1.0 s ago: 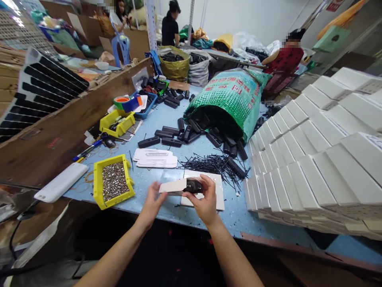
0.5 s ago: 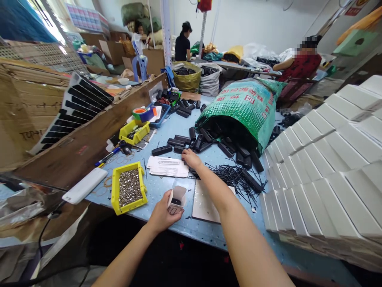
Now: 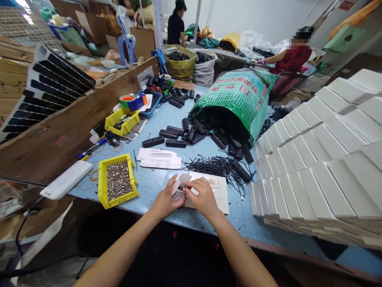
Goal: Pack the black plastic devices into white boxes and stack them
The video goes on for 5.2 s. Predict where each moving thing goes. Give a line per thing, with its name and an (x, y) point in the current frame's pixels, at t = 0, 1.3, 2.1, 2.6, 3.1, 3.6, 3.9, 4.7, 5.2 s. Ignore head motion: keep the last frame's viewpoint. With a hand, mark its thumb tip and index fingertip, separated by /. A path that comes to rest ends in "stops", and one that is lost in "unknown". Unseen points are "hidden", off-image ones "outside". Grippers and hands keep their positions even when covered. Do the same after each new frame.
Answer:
white product box: (180, 190) outside hidden hidden hidden hidden hidden hidden hidden
black plastic device: (242, 172) (242, 172) (210, 192) (210, 189) (213, 192) (221, 189) (217, 192) (224, 194) (224, 194)
white product box: hidden hidden hidden hidden hidden (165, 158) (165, 161) (179, 212) (166, 212)
left hand: (183, 197)/(177, 175) (125, 178)/(124, 180) (185, 191)/(183, 188) (195, 193)/(189, 187) (194, 200)/(196, 200) (162, 163)/(163, 151) (163, 167)/(164, 161) (185, 215)/(187, 191) (180, 201)/(173, 176)

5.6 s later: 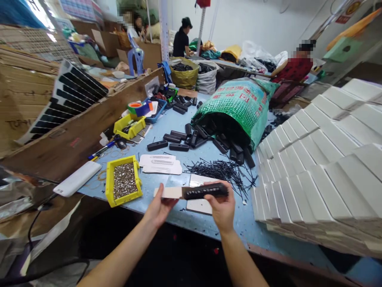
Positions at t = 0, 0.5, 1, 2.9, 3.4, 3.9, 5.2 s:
black plastic device: (205, 191) (160, 190) hidden hidden hidden hidden hidden
white product box: (170, 193) (162, 192) (170, 188) (180, 199) hidden hidden hidden
black plastic device: (178, 147) (178, 147) (178, 147) (178, 147) (178, 147) (174, 149) (218, 187)
left hand: (162, 184)/(167, 185) (167, 199)/(158, 183) (174, 199)/(169, 175) (177, 190)/(172, 174) (130, 182)/(130, 183) (130, 179)/(132, 177) (199, 191)/(196, 190)
right hand: (204, 193)/(214, 183) (166, 152)/(164, 154) (178, 177)/(177, 174) (185, 221)/(197, 186) unknown

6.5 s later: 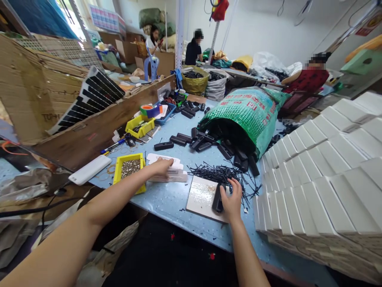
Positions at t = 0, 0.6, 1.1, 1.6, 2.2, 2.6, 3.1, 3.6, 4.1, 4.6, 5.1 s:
black plastic device: (219, 198) (219, 196) (219, 196) (219, 203) (170, 191) hidden hidden hidden hidden hidden hidden
white product box: (170, 167) (168, 211) (178, 209) (171, 197) (171, 194) (175, 187) (177, 194) (174, 201) hidden hidden hidden
left hand: (167, 178)/(171, 169) (177, 228)/(181, 196) (191, 216)/(186, 179) (166, 183)/(168, 177) (175, 202)/(167, 182) (177, 196)/(175, 174) (182, 202)/(178, 176) (182, 198)/(175, 173) (166, 177)/(163, 167) (136, 178)/(136, 181) (152, 176)/(151, 177)
right hand: (224, 187)/(228, 182) (181, 215)/(184, 215) (190, 203)/(183, 191) (223, 203)/(214, 197) (183, 174)/(181, 173) (191, 165)/(189, 163) (180, 187)/(177, 180) (178, 199)/(177, 185) unknown

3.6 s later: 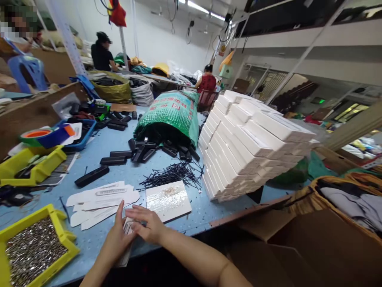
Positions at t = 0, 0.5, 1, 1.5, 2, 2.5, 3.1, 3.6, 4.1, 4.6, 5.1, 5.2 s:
white product box: (127, 235) (340, 121) hidden hidden hidden hidden hidden hidden hidden hidden hidden hidden
black plastic device: hidden hidden hidden (156, 186) (163, 196) (158, 194) (166, 196) (164, 197) (164, 197) (164, 197) (178, 194) (175, 195)
white product box: hidden hidden hidden hidden hidden hidden (114, 199) (131, 220) (138, 223) (135, 235) (121, 226) (122, 224)
left hand: (138, 224)/(121, 202) (103, 217)/(96, 206) (52, 249)/(54, 254) (79, 229)/(81, 230) (143, 208)/(145, 205) (149, 208)/(141, 209) (110, 209)/(117, 189) (132, 218)/(140, 215) (140, 241)/(142, 223) (149, 233)/(134, 199) (110, 218)/(114, 211) (109, 219)/(114, 212)
right hand: (129, 230)/(124, 214) (316, 143)/(351, 121) unknown

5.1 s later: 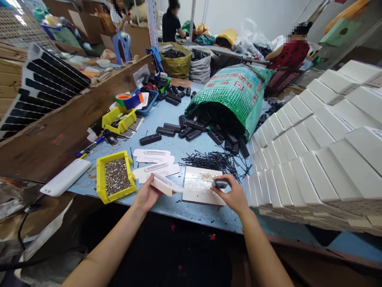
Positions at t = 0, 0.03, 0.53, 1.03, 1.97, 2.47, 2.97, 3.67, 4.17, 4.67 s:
black plastic device: (221, 184) (219, 184) (159, 187) hidden hidden hidden hidden hidden hidden hidden
white product box: (164, 185) (165, 184) (162, 187) (171, 182) (177, 192) outside hidden hidden hidden hidden
black plastic device: hidden hidden hidden hidden hidden hidden hidden (194, 157) (199, 177) (207, 183)
left hand: (158, 175)/(161, 171) (157, 175)/(161, 172) (168, 196)/(160, 177) (175, 191)/(167, 171) unknown
right hand: (213, 187)/(214, 179) (213, 185)/(217, 176) (177, 163)/(176, 164) (177, 176)/(176, 175) (177, 218)/(186, 180) unknown

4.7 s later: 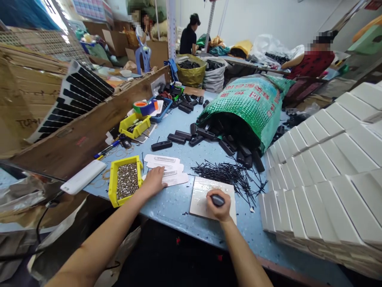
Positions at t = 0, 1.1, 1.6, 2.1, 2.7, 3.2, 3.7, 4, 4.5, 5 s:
black plastic device: (217, 200) (224, 198) (224, 198) (224, 203) (166, 197) (173, 190) hidden hidden hidden hidden
white product box: (169, 175) (181, 217) (181, 214) (171, 198) (166, 199) (172, 191) (178, 199) (176, 197) (186, 217) hidden
left hand: (167, 185)/(167, 170) (185, 226)/(187, 205) (190, 218)/(182, 178) (164, 184)/(166, 180) (173, 208)/(165, 186) (178, 201)/(172, 179) (182, 206)/(181, 188) (182, 202)/(174, 174) (171, 195)/(165, 176) (144, 185)/(139, 173)
right hand: (212, 196)/(215, 197) (204, 200)/(194, 190) (190, 207)/(184, 198) (223, 205)/(218, 199) (182, 178)/(180, 177) (187, 174)/(186, 173) (184, 187)/(179, 180) (178, 192)/(173, 185) (188, 245)/(199, 206) unknown

